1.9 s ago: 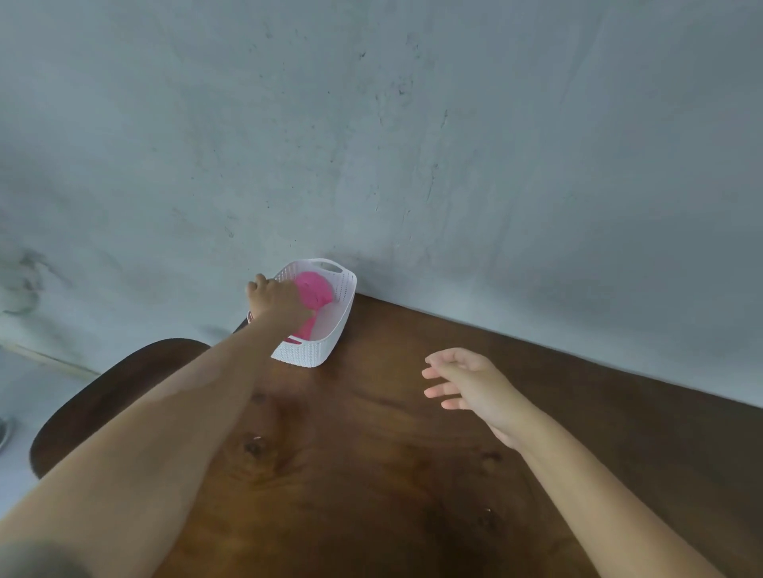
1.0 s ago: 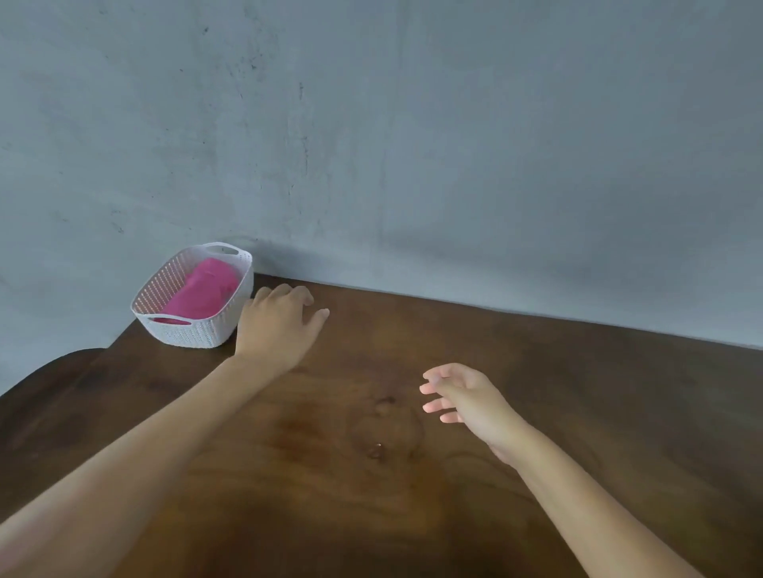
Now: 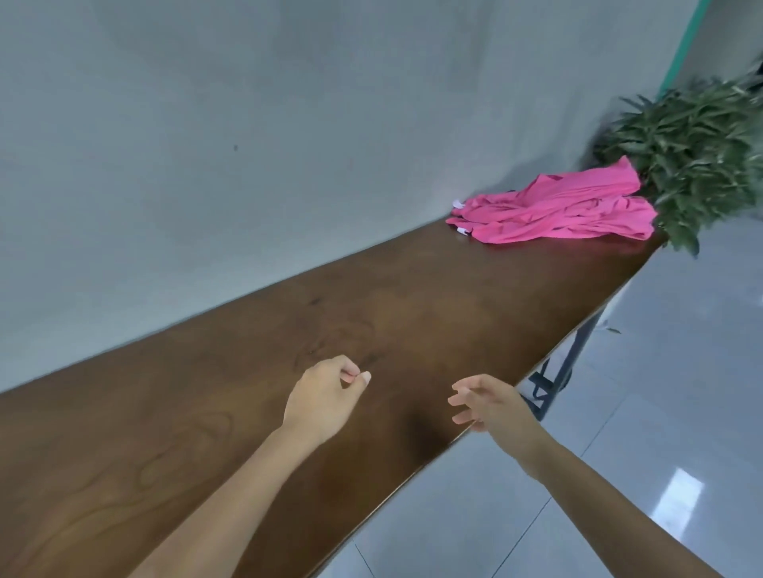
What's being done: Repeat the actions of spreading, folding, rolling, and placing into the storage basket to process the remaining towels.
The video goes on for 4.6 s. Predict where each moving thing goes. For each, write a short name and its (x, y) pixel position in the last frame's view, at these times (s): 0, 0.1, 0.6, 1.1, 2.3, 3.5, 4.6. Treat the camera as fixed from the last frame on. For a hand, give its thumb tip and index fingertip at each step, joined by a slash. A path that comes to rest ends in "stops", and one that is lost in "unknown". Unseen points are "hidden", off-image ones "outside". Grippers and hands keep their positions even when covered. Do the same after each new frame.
large pink towel: (560, 197) (560, 197) (560, 197) (560, 197) (553, 193) (560, 218) (501, 271)
left hand: (366, 371)/(361, 379) (396, 361)/(389, 368) (457, 311)/(453, 314) (480, 286)/(472, 284) (475, 260)/(449, 252) (488, 259)/(480, 252) (419, 331)/(413, 341)
right hand: (462, 389)/(456, 393) (484, 383)/(478, 388) (535, 318)/(529, 321) (555, 295)/(551, 296) (540, 203)/(546, 194) (526, 280)/(528, 277) (515, 278)/(521, 280)

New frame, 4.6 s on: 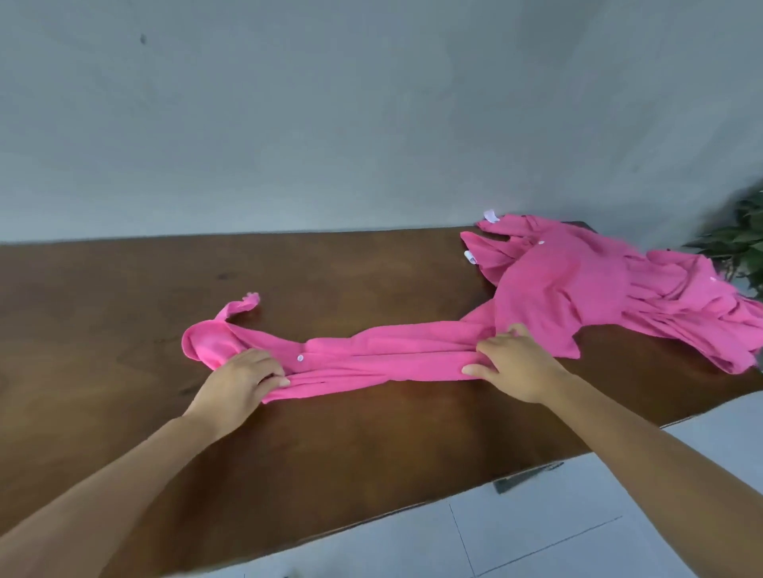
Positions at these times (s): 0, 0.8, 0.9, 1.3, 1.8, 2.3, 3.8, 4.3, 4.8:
large pink towel: (429, 350) (402, 393) (405, 394) (413, 415) (304, 552) outside outside outside outside
left hand: (286, 379)/(280, 386) (297, 425)/(290, 380) (329, 417)/(316, 380) (317, 426)/(295, 440) outside outside outside outside outside
right hand: (464, 363)/(486, 363) (435, 395)/(448, 394) (442, 405)/(452, 403) (447, 454)/(473, 447) (432, 529)/(455, 513) outside outside outside (334, 459)/(353, 483)

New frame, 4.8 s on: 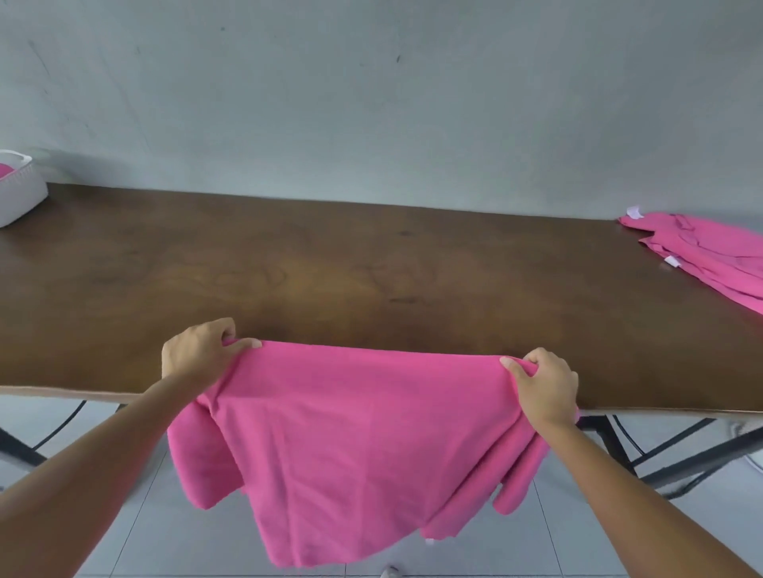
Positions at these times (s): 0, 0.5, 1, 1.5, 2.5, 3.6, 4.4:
large pink towel: (364, 441) (383, 379) (382, 362) (379, 305) (379, 276) (387, 304) (331, 279)
left hand: (257, 337)/(215, 349) (275, 319)/(236, 325) (285, 274)/(254, 275) (300, 226)/(276, 227) (308, 194)/(272, 184) (231, 304)/(207, 295) (208, 358)/(197, 365)
right hand: (509, 359)/(526, 376) (496, 325)/(511, 335) (479, 280)/(490, 287) (469, 245)/(478, 251) (453, 206)/(470, 211) (348, 267)/(348, 258) (210, 276)/(167, 280)

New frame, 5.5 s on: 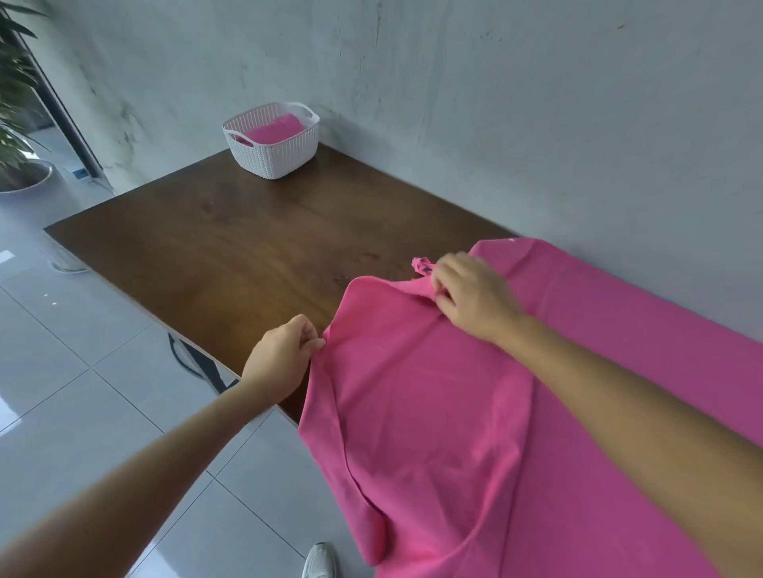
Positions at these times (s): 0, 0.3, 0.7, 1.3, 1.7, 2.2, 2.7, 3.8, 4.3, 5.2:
large pink towel: (554, 435) (558, 431) (559, 419) (552, 411) (542, 398) (524, 400) (532, 362) (525, 347) (517, 329) (553, 365)
left hand: (318, 339)/(310, 345) (327, 355)/(317, 357) (353, 436)/(337, 430) (276, 413)/(271, 414) (252, 386)/(251, 394) (298, 319)/(295, 325) (366, 274)/(365, 275) (433, 261)/(425, 281) (425, 234)/(417, 226) (443, 231)/(428, 211)
right hand: (443, 291)/(445, 291) (439, 343)/(447, 340) (433, 312)/(433, 307) (434, 301)/(417, 286) (431, 295)/(426, 288) (436, 275)/(436, 277) (440, 183)/(440, 186) (422, 241)/(438, 241) (444, 202)/(450, 202) (544, 279)/(557, 264)

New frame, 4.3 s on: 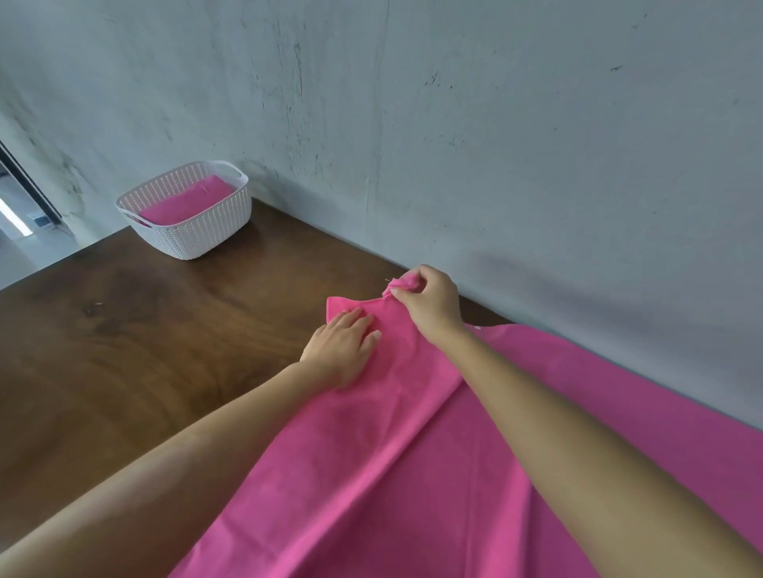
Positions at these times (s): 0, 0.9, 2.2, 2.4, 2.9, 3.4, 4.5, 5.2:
large pink towel: (501, 477) (555, 522) (557, 516) (601, 562) outside (540, 547) outside outside
left hand: (375, 330)/(369, 314) (400, 322)/(384, 291) (373, 346)/(360, 305) (341, 422)/(336, 358) outside/(220, 497) outside/(180, 488) outside outside
right hand: (396, 290)/(405, 291) (535, 385)/(552, 360) (549, 440)/(568, 408) (535, 514)/(557, 463) outside outside outside outside

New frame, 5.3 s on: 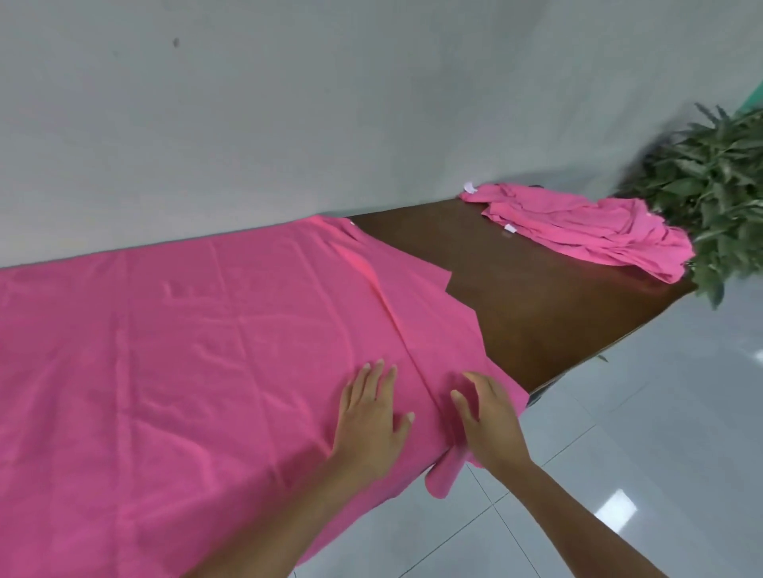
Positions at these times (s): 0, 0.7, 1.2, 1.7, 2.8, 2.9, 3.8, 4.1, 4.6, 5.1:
large pink towel: (167, 387) (207, 393) (226, 396) (281, 368) (331, 352) (324, 355) (342, 357) (339, 357) (330, 352) (330, 352)
left hand: (410, 408)/(390, 361) (419, 393)/(391, 361) (424, 390)/(391, 363) (508, 362)/(475, 334) (505, 367)/(476, 332) (505, 365)/(478, 331) (505, 366)/(479, 329) (509, 363)/(481, 328) (491, 308)/(444, 297) (397, 270)/(372, 251)
right hand: (456, 390)/(462, 376) (489, 351)/(488, 320) (509, 330)/(500, 312) (539, 333)/(535, 318) (506, 259)/(511, 262) (503, 256)/(507, 260) (559, 320)/(540, 302) (560, 320)/(537, 303) (507, 270)/(491, 255) (453, 240)/(448, 227)

